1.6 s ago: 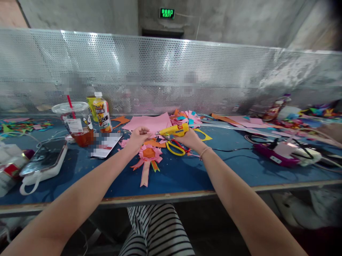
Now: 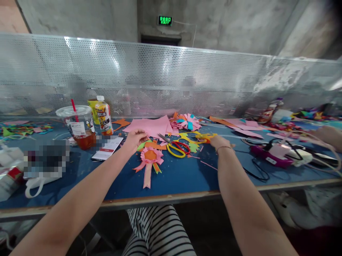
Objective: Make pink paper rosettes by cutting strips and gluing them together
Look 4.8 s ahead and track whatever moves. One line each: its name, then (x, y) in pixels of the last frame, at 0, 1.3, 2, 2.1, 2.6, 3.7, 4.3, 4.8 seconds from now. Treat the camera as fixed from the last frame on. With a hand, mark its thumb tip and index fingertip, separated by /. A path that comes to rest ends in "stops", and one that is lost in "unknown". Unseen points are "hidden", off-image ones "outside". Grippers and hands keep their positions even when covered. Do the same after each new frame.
pink paper rosette with orange center: (151, 155) (153, 153) (158, 146) (160, 143) hidden (157, 134) (155, 134) (156, 136)
small pink paper strip: (146, 134) (166, 128) (167, 126) (170, 124) (174, 123) (164, 128) hidden hidden
left hand: (149, 134)/(145, 132) (150, 148)/(153, 142) (156, 139)/(152, 131) (157, 140)/(153, 132) unknown

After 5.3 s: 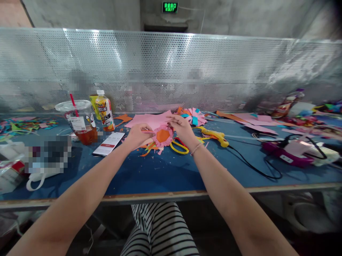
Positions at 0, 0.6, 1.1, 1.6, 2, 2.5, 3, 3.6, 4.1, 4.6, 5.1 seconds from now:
pink paper rosette with orange center: (162, 135) (164, 137) (164, 140) (164, 138) (160, 132) (158, 122) stops
left hand: (155, 134)/(152, 133) (157, 136)/(152, 135) (158, 138)/(153, 137) (157, 137)/(153, 136) (152, 133)/(152, 132) (150, 129)/(154, 129) stops
right hand: (171, 123)/(164, 119) (169, 120)/(164, 120) (165, 127)/(161, 125) (165, 125)/(160, 125) (161, 134)/(159, 125) (164, 130)/(161, 127) (163, 129)/(160, 127) (164, 130)/(159, 127) (164, 129)/(159, 127) (164, 128)/(161, 127) (166, 128)/(164, 125)

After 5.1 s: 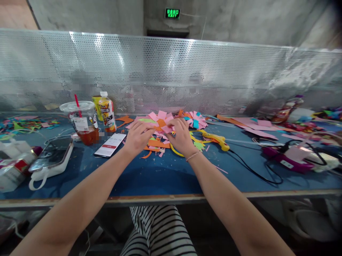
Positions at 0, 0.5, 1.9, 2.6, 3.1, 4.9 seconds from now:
pink paper rosette with orange center: (161, 124) (161, 125) (160, 128) (157, 137) (156, 151) (156, 151)
left hand: (153, 130)/(156, 132) (154, 132)/(157, 133) (152, 129)/(154, 131) (149, 137)/(145, 134) (147, 137)/(146, 140) (142, 133)/(142, 134)
right hand: (168, 131)/(166, 128) (168, 133)/(165, 128) (168, 132)/(162, 125) (170, 141)/(175, 138) unknown

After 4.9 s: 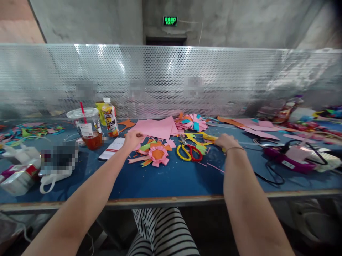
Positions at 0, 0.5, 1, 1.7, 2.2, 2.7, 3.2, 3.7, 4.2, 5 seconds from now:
yellow hot glue gun: hidden hidden hidden (182, 126) (181, 126) (181, 126) (181, 126) (183, 135) (193, 144) (193, 144)
small pink paper strip: (143, 136) (148, 137) (151, 136) (160, 136) (160, 135) (160, 135) (160, 135) (160, 135) (162, 137) (162, 137)
left hand: (144, 137)/(144, 138) (149, 135)/(145, 135) (153, 137)/(151, 136) (161, 138)/(157, 140) (161, 138)/(158, 140) (160, 138)/(157, 139) (160, 137)/(156, 138) (159, 136)/(156, 136) (160, 138)/(157, 136) (162, 138)/(158, 136)

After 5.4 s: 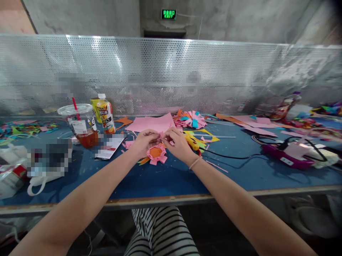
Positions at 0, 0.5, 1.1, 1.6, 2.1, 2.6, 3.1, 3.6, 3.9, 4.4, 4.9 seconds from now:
yellow hot glue gun: (192, 142) (192, 142) (192, 142) (192, 142) (192, 142) (192, 142) (192, 142) (182, 137) (183, 135) (178, 124) (176, 124)
small pink paper strip: (161, 135) (163, 135) (163, 135) (164, 136) (164, 136) (164, 135) (163, 134) (156, 135) (154, 134) (158, 135) (159, 135)
left hand: (160, 136)/(157, 134) (162, 136)/(160, 135) (162, 136)/(162, 136) (162, 137)/(163, 137) (163, 138)/(164, 138) (163, 138)/(163, 137) (160, 135)/(159, 135) (155, 135)/(153, 134) (153, 134)/(152, 134) (157, 136)/(155, 136) (157, 136)/(155, 136)
right hand: (164, 139)/(163, 140) (165, 135)/(166, 136) (165, 134)/(167, 136) (164, 136)/(166, 135) (164, 136)/(167, 136) (164, 136)/(167, 135) (168, 133)/(168, 130) (179, 141)/(186, 144) (182, 138)/(185, 139) (178, 133)/(183, 126) (178, 132)/(182, 127)

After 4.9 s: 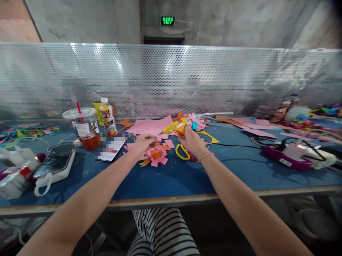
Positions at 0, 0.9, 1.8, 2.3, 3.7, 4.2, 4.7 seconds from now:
yellow hot glue gun: (176, 127) (177, 127) (206, 135) (226, 141) stops
pink paper rosette with orange center: (157, 154) (157, 154) (157, 154) (157, 154) (157, 153) (156, 154) (149, 130)
small pink paper strip: (159, 137) (159, 137) (153, 135) (155, 133) (167, 128) (168, 128) (172, 124)
left hand: (158, 138)/(156, 138) (157, 138)/(155, 138) (154, 135)/(152, 135) (151, 132)/(149, 132) (156, 149)/(154, 146) (155, 147)/(155, 146) (144, 131)/(139, 127)

